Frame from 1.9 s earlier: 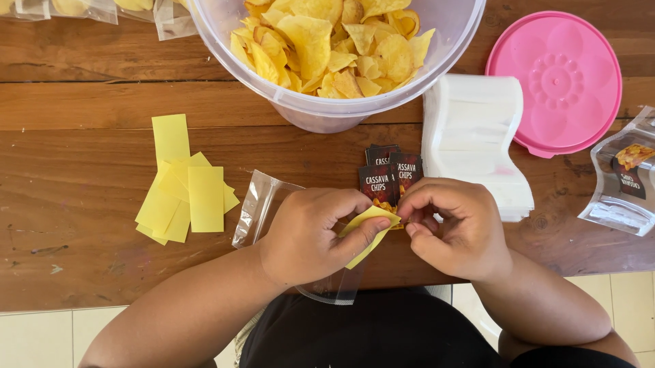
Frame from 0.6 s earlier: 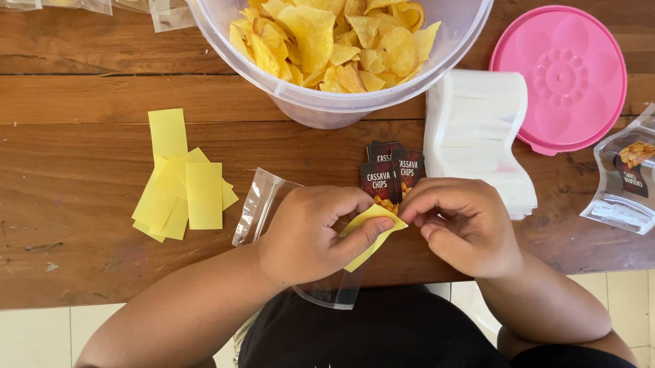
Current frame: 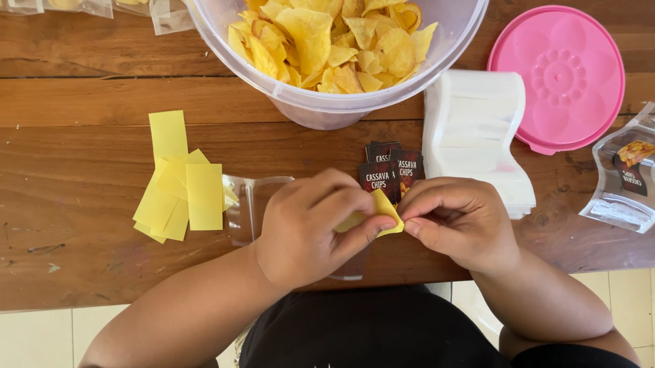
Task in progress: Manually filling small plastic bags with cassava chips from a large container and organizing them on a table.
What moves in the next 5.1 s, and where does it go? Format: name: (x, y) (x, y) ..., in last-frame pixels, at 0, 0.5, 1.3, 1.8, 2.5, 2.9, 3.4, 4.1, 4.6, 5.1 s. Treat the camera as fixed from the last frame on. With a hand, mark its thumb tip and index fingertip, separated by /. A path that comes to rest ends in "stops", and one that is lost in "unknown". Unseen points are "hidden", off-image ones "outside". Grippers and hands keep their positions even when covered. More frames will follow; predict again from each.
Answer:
clear zip pouch: (276, 220) (316, 258) (325, 285) (279, 252) (474, 266) (588, 260) (557, 246) (608, 249) (633, 255) (619, 233)
cassava chips sticker: hidden (392, 223) (398, 257) (610, 204) outside (513, 356) (576, 317) (648, 317) outside (652, 286)
yellow sticker backing paper: (379, 215) (380, 214) (391, 227) (321, 166) (258, 142) stops
stack of empty plastic pouches: (477, 143) (477, 143) (477, 143) (477, 143) (477, 143) (477, 143) (477, 143) (460, 153) (513, 199) (485, 132)
bunch of cassava chips stickers: (389, 178) (389, 178) (389, 178) (389, 178) (389, 178) (389, 178) hidden hidden (404, 245) (424, 278)
left hand: (391, 220)/(361, 215) (391, 232)/(376, 228) (386, 235)/(370, 236) (322, 194)/(304, 186) (417, 200)/(393, 182) (629, 174)/(564, 167) outside/(641, 85) (471, 178)/(482, 176) (530, 175)/(548, 170) (474, 110)/(457, 90)
right hand: (404, 222)/(404, 225) (398, 227)/(401, 231) (402, 241)/(401, 232) outside outside (554, 336)/(548, 333) (614, 302)/(611, 298) outside outside outside

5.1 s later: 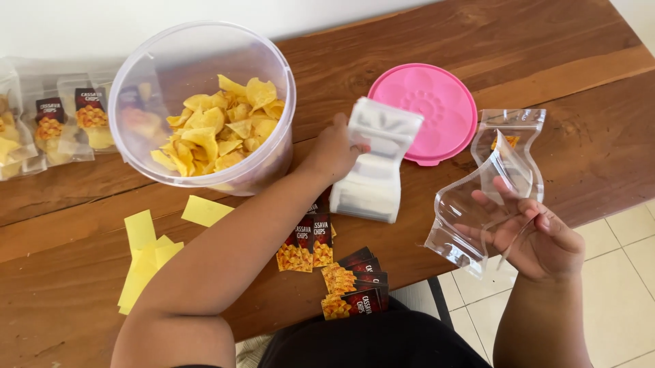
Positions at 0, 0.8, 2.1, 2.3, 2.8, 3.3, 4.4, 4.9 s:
clear zip pouch: (479, 206) (472, 199) (468, 199) (439, 209) (392, 212) (386, 217) (320, 219) (270, 239)
cassava chips sticker: (515, 240) (504, 233) (497, 236) (472, 237) (429, 231) (420, 235) (340, 259) (368, 264)
stack of empty plastic pouches: (375, 160) (359, 158) stops
bunch of cassava chips stickers: (354, 286) (373, 287) (354, 290) (354, 289) (367, 278) (312, 245) (285, 230) (285, 230)
left hand: (367, 147)/(350, 136) (368, 308)/(368, 256) (362, 286)/(375, 278) (364, 289)/(377, 278) (366, 287)/(370, 265) (308, 224)/(278, 202) (278, 229)/(298, 205) (258, 237)/(267, 209)
right hand: (539, 221)/(531, 218) (533, 212)/(523, 209) (523, 215)/(514, 209) (493, 214)/(483, 211) (446, 208)/(439, 211) (437, 214)/(429, 214) (352, 229)/(350, 225) (404, 253)/(390, 242)

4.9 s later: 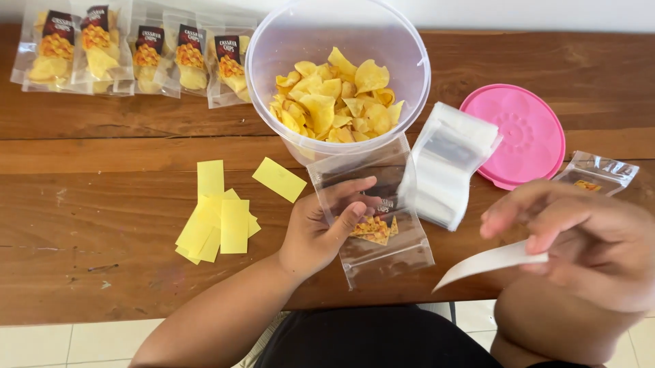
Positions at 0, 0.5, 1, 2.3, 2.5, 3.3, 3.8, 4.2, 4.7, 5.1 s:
clear zip pouch: (370, 213) (364, 221) (372, 204) (426, 276) (408, 285) (372, 212) (378, 215) stops
cassava chips sticker: (489, 262) (491, 265) (487, 293) (463, 280) (445, 299) (415, 275) (403, 244) (400, 238) stops
left hand: (362, 207)/(372, 182) (355, 203)/(375, 218) (358, 216)/(363, 190) (339, 226)/(366, 196) (396, 256)/(408, 226) (349, 203)/(355, 203) (355, 213)/(377, 196) (356, 217)/(381, 204) stops
right hand: (536, 261)/(530, 247) (521, 245)/(541, 188) (518, 286)/(505, 236) (488, 273)/(490, 249) (460, 289)/(448, 263) (423, 266)/(447, 213) (404, 231)/(430, 188) (399, 230)/(426, 198) (396, 227)/(419, 200) (394, 224)/(418, 200)

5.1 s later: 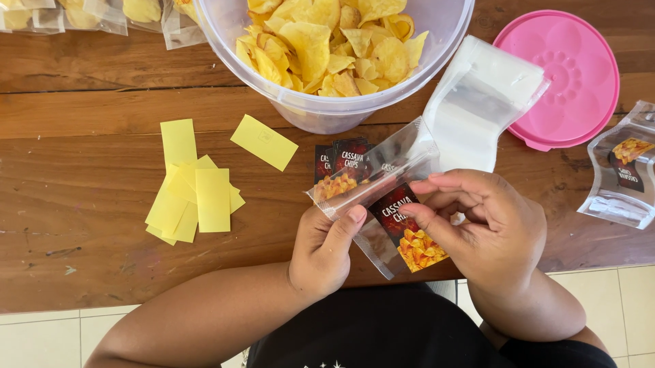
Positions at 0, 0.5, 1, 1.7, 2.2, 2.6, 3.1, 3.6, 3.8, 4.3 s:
clear zip pouch: (384, 199) (388, 204) (388, 206) (387, 210) (384, 217) (387, 227) (385, 230) (381, 222) (372, 215) (362, 210)
cassava chips sticker: (407, 228) (408, 230) (406, 238) (402, 230) (408, 235) (410, 248) (407, 246) (397, 247) (392, 242) (377, 235)
left hand: (360, 208)/(384, 180) (370, 213)/(391, 186) (384, 208)/(390, 189) (383, 207)/(385, 201) (377, 220)/(390, 173) (377, 225)/(408, 176) (372, 217)/(408, 174) (367, 207)/(403, 167) (352, 204)/(392, 161) (339, 201)/(379, 157)
right hand: (405, 206)/(437, 179) (399, 203)/(422, 187) (396, 215)/(416, 190) (402, 228)/(401, 198) (433, 236)/(418, 225) (411, 259)/(408, 241) (413, 245)/(392, 232) (447, 348)/(390, 250) (459, 337)/(412, 235) outside/(392, 273)

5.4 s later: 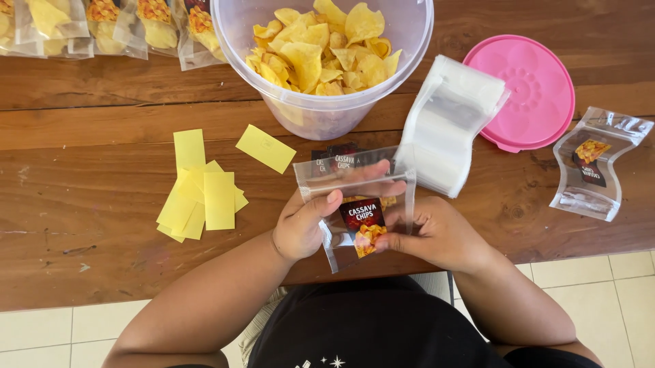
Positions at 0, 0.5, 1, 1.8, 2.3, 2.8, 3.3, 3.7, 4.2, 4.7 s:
clear zip pouch: (360, 210) (400, 227) (379, 225) (361, 232) (348, 250) (365, 260) (355, 238) (334, 301) (333, 294) (334, 197)
cassava chips sticker: (365, 226) (406, 223) (352, 213) hidden hidden hidden hidden (346, 295) (338, 288) (333, 203)
left hand: (337, 195)/(383, 168) (346, 221)/(349, 212) (371, 271)/(343, 272) (364, 277)/(334, 278) (335, 270)/(320, 285) (356, 311)/(315, 293) (357, 272)/(344, 199) (336, 295)/(369, 207) (335, 277)/(363, 200) (310, 212)/(319, 198)
right hand: (374, 244)/(376, 245) (425, 224)/(416, 195) (359, 312)/(374, 264) (349, 290)/(357, 271) (353, 265)/(362, 271) (372, 256)/(401, 265) (369, 234)/(402, 243) (338, 264)/(346, 249) (339, 250)/(336, 255) (376, 189)/(370, 210)

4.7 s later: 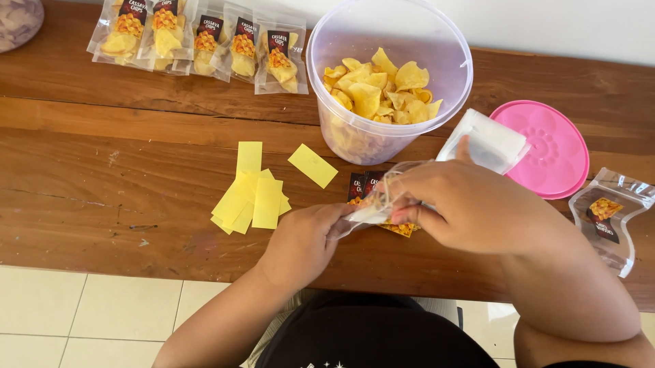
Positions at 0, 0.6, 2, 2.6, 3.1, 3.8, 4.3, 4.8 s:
clear zip pouch: (370, 210) (362, 218) (373, 254) (367, 203) (342, 200) (343, 189) (344, 190) (331, 182)
cassava chips sticker: (368, 215) (351, 229) hidden hidden hidden (344, 206) (342, 202) (341, 197)
yellow cassava chip: hidden hidden hidden hidden hidden (388, 127) (361, 156) (334, 186)
left hand: (346, 222)/(354, 212) (324, 235)/(339, 219) (390, 287)/(396, 228) (376, 235)/(393, 195) (341, 227)/(378, 186) (339, 205)/(377, 164) (341, 211)/(363, 185) (325, 191)/(360, 154)
right hand: (410, 204)/(402, 222) (374, 259)/(343, 227) (393, 337)/(379, 271) (423, 192)/(407, 168) (364, 119)/(351, 104) (378, 108)/(383, 85) (355, 181)/(347, 183) (354, 107)/(350, 87)

